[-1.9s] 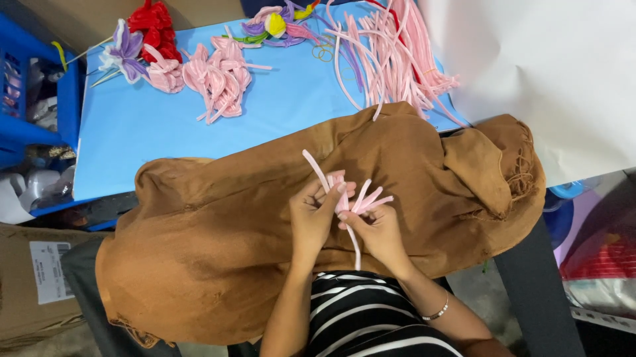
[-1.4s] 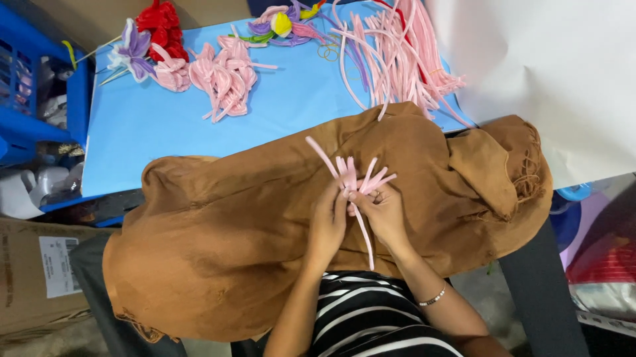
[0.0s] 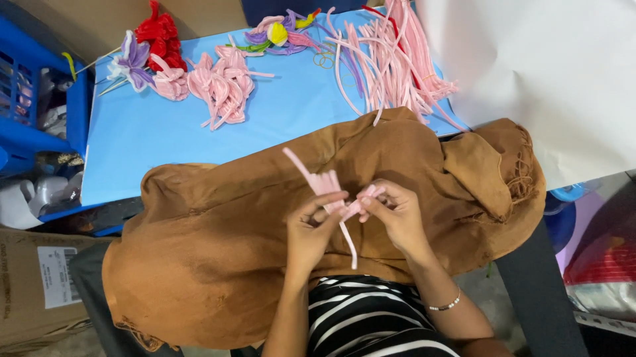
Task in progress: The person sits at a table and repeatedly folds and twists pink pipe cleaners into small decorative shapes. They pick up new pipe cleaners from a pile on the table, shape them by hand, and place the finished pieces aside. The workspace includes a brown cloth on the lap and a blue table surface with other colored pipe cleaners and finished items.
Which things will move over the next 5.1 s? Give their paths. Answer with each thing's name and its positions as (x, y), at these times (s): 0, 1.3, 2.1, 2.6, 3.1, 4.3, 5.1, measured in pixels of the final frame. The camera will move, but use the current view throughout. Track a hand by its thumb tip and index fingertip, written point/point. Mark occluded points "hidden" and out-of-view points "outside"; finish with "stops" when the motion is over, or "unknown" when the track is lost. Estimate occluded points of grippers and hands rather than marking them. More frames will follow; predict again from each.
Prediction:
pink pipe cleaner petal: (336, 198) (342, 206) (321, 188) (343, 210) (349, 220) (363, 252) (360, 215)
left hand: (346, 210)/(343, 192) (358, 222)/(363, 208) (336, 202)/(332, 174) (354, 235)/(357, 210) (365, 241)/(373, 222) (373, 276)/(393, 246) (363, 219)/(363, 209)
right hand: (364, 198)/(364, 195) (357, 193)/(355, 184) (356, 196)/(355, 197) (359, 199)/(358, 189) (359, 209)/(355, 199) (368, 239)/(365, 238) (370, 210)/(370, 201)

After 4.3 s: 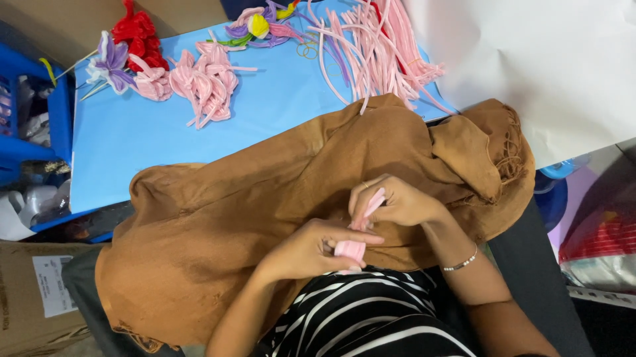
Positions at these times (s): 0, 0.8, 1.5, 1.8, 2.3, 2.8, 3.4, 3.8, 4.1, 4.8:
pink pipe cleaner petal: (353, 243) (349, 205) (322, 178) (339, 194) (340, 212) (323, 177) (340, 202) (342, 198) (355, 196) (338, 200)
left hand: (363, 266)/(382, 235) (352, 210)/(352, 199) (324, 176)/(322, 164) (335, 191)/(338, 183) (345, 214)/(353, 207) (327, 177)/(330, 169) (345, 203)/(349, 199) (345, 199)/(343, 197) (350, 200)/(354, 199) (341, 198)/(344, 194)
right hand: (357, 229)/(355, 228) (359, 201)/(358, 191) (335, 185)/(330, 191) (351, 188)/(349, 187) (345, 199)/(345, 192) (331, 182)/(337, 184) (347, 194)/(347, 191) (352, 194)/(349, 185) (360, 200)/(352, 185) (351, 195)/(346, 194)

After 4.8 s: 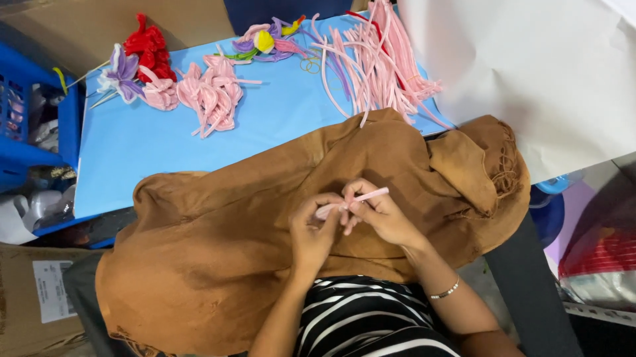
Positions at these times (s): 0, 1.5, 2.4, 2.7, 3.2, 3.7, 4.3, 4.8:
left hand: (340, 207)/(343, 203) (343, 224)/(335, 191) (337, 198)/(344, 180) (333, 199)/(341, 183) (338, 214)/(335, 191) (334, 212)/(347, 208) (337, 217)/(345, 220) (346, 226)/(357, 233)
right hand: (351, 204)/(345, 203) (350, 223)/(352, 226) (339, 221)/(342, 213) (337, 216)/(340, 207) (336, 189)/(335, 176) (330, 197)/(331, 188) (326, 195)/(325, 193) (341, 202)/(335, 198)

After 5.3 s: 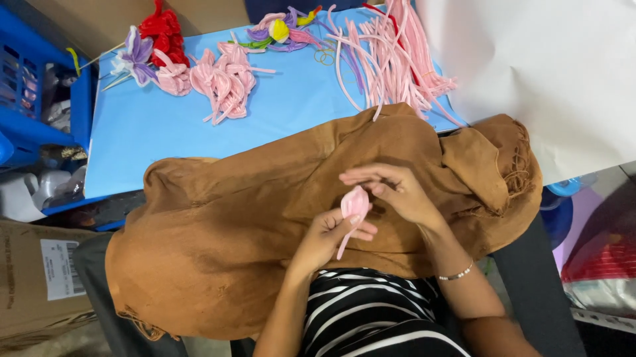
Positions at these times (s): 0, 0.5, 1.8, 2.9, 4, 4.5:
pink pipe cleaner petal: (355, 205) (350, 210) (324, 190) (343, 201) (341, 196) (318, 187)
left hand: (357, 217)/(370, 219) (354, 213)/(368, 221) (329, 192)/(335, 179) (349, 207)/(362, 207) (345, 208)/(354, 201) (320, 194)/(329, 192)
right hand: (374, 187)/(347, 170) (344, 205)/(335, 195) (333, 225)/(333, 219) (346, 194)/(346, 188) (357, 185)/(350, 162) (357, 183)/(355, 157)

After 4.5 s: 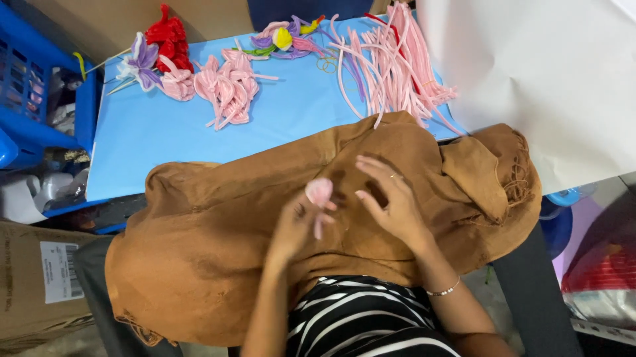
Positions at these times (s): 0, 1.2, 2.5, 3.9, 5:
pink pipe cleaner petal: (319, 193) (264, 62) stops
pink pipe cleaner: hidden hidden outside (360, 249) (332, 256)
pair of pink pipe cleaners: hidden hidden outside (300, 230) (300, 230)
left hand: (321, 201)/(329, 199) (386, 268)/(391, 273) (328, 240)/(331, 227) (355, 242)/(365, 253) (309, 210)/(312, 194)
right hand: (357, 191)/(356, 165) (429, 53)/(418, 24) (376, 14)/(370, 2) (362, 263)/(351, 252) (355, 254)/(357, 274)

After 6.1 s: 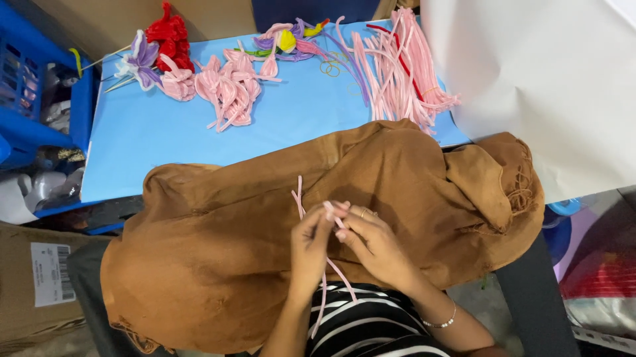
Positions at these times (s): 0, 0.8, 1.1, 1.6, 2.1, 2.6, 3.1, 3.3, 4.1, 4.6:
pink pipe cleaner: (336, 218) (323, 209) (324, 204) (323, 210) (323, 212) (320, 219) (334, 232) (339, 232) (341, 226) (345, 223)
left hand: (332, 210)/(349, 214) (304, 176)/(313, 183) (300, 173)/(312, 177) (304, 174)/(317, 179) (302, 178)/(312, 183) (302, 182)/(314, 185) (324, 198)/(333, 184) (330, 200)/(339, 187) (337, 217)/(349, 204) (344, 221)/(358, 215)
right hand: (336, 226)/(344, 236) (342, 237)/(335, 236) (345, 225)/(341, 217) (337, 235)/(334, 228) (337, 231)/(338, 210) (332, 243)/(332, 229) (358, 234)/(346, 230) (346, 254)/(336, 248) (338, 239)/(339, 237) (340, 233)/(345, 230)

